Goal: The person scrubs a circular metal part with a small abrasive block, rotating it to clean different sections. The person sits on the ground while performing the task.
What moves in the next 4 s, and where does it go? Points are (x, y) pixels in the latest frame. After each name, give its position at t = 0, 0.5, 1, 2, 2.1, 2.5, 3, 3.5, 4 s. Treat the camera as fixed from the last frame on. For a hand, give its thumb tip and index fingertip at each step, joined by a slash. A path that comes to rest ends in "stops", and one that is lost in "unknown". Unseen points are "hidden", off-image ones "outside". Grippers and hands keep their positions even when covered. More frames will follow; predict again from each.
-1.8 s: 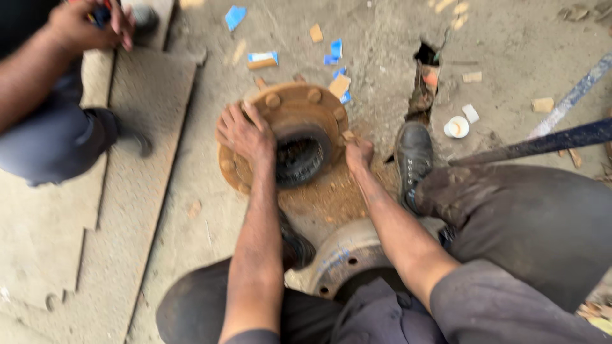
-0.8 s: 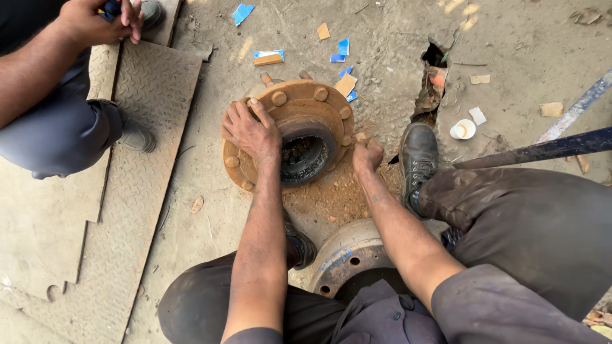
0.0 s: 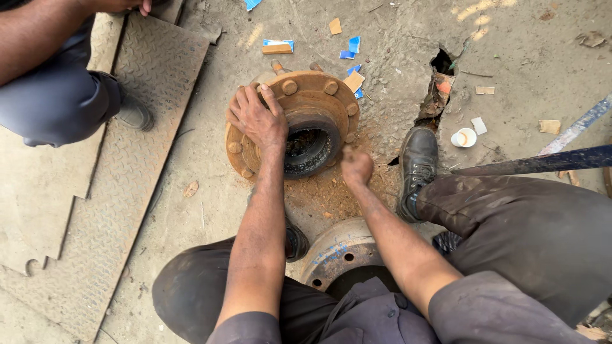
small brown abrasive block: (348, 150) (350, 140) (342, 127) (337, 117) (331, 108) (342, 127) (342, 122) (340, 117) (320, 103)
right hand: (351, 150)/(350, 160) (350, 145)/(350, 152) (346, 132)/(345, 145) (342, 120)/(339, 130) (336, 107)/(334, 116) (345, 121)/(347, 139) (346, 118)/(346, 134) (342, 115)/(344, 125) (322, 104)/(327, 114)

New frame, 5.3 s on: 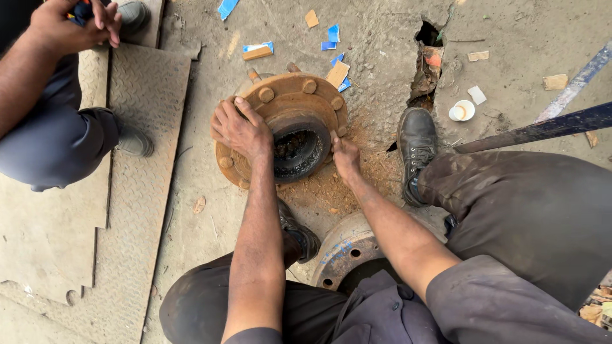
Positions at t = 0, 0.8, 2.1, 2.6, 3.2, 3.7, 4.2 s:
small brown abrasive block: (334, 136) (332, 156) (335, 142) (336, 147) (337, 145) (335, 151) (334, 158)
right hand: (336, 141)/(332, 153) (333, 151)/(330, 161) (337, 143)/(330, 152) (336, 148)/(334, 145) (337, 149)/(328, 156) (336, 154)/(329, 163) (333, 157)/(330, 166)

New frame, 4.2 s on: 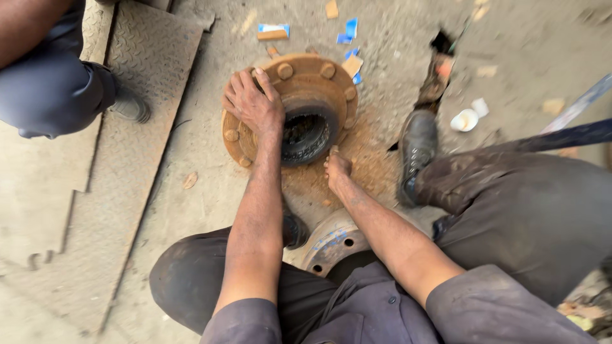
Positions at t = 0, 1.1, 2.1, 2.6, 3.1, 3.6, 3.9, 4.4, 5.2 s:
rusty circular metal wheel hub: (292, 113) (296, 111) (282, 96) (275, 92) (276, 89) (276, 88) (278, 88) (281, 87) (286, 90)
small brown abrasive block: (334, 151) (322, 69) (286, 33) (274, 41) (279, 25) (286, 23) (289, 18) (265, 37) (278, 37)
left hand: (259, 71)/(253, 73) (215, 76)/(244, 66) (262, 68)/(238, 63) (254, 71)/(234, 59) (251, 71)/(229, 61) (251, 69)/(230, 61) (250, 71)/(230, 62) stops
right hand: (333, 151)/(328, 158) (329, 78)/(335, 79) (289, 24)/(293, 16) (274, 35)/(277, 32) (282, 21)/(285, 21) (289, 18)/(290, 21) (288, 19)/(291, 21) (257, 36)/(258, 34) (278, 33)/(277, 27)

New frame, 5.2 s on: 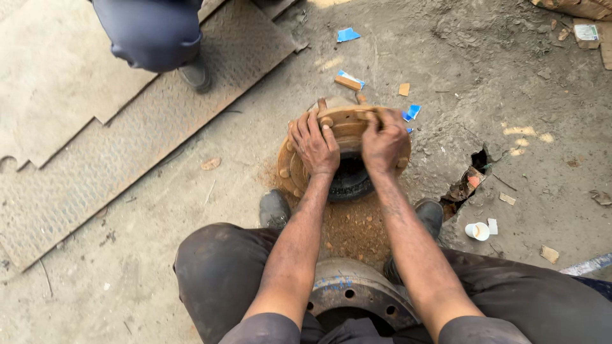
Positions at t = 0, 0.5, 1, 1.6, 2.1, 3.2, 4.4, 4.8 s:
small brown abrasive block: (365, 116) (364, 117) (365, 118) (358, 120) (364, 118) (354, 124) (366, 131) (399, 123)
right hand: (368, 113)/(369, 109) (369, 119)/(372, 115) (369, 119)/(373, 114) (357, 116)/(358, 116) (368, 116)/(367, 114) (362, 122)/(364, 118) (368, 129)/(371, 133) (394, 121)/(395, 121)

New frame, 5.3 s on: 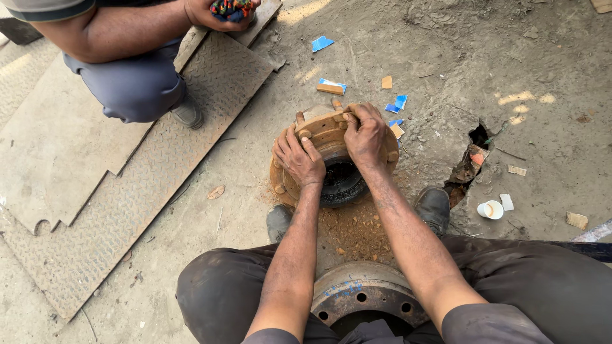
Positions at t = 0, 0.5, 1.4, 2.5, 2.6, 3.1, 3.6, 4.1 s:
small brown abrasive block: (342, 118) (360, 116) (365, 123) (365, 121) (361, 124) (361, 132) (371, 133) (366, 136)
right hand: (349, 112)/(349, 111) (367, 115)/(367, 112) (370, 122)/(371, 118) (370, 120)/(370, 118) (368, 123)/(369, 120) (361, 131)/(364, 129) (372, 132)/(374, 131) (367, 134)/(374, 128)

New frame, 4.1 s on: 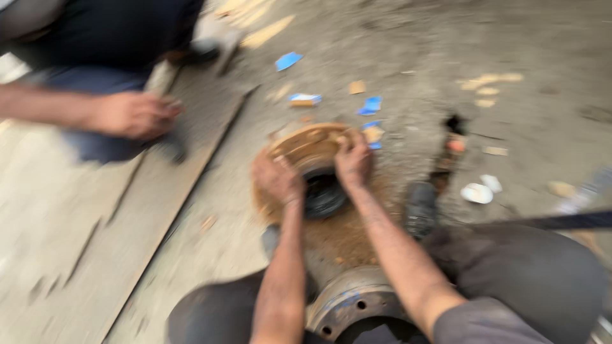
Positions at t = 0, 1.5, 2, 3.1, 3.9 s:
rusty circular metal wheel hub: (312, 173) (313, 172) (311, 174) (315, 171) (324, 172)
left hand: (279, 155)/(264, 147) (278, 157)/(262, 147) (276, 155)/(258, 149) (296, 150)/(264, 144) (321, 176)/(269, 143)

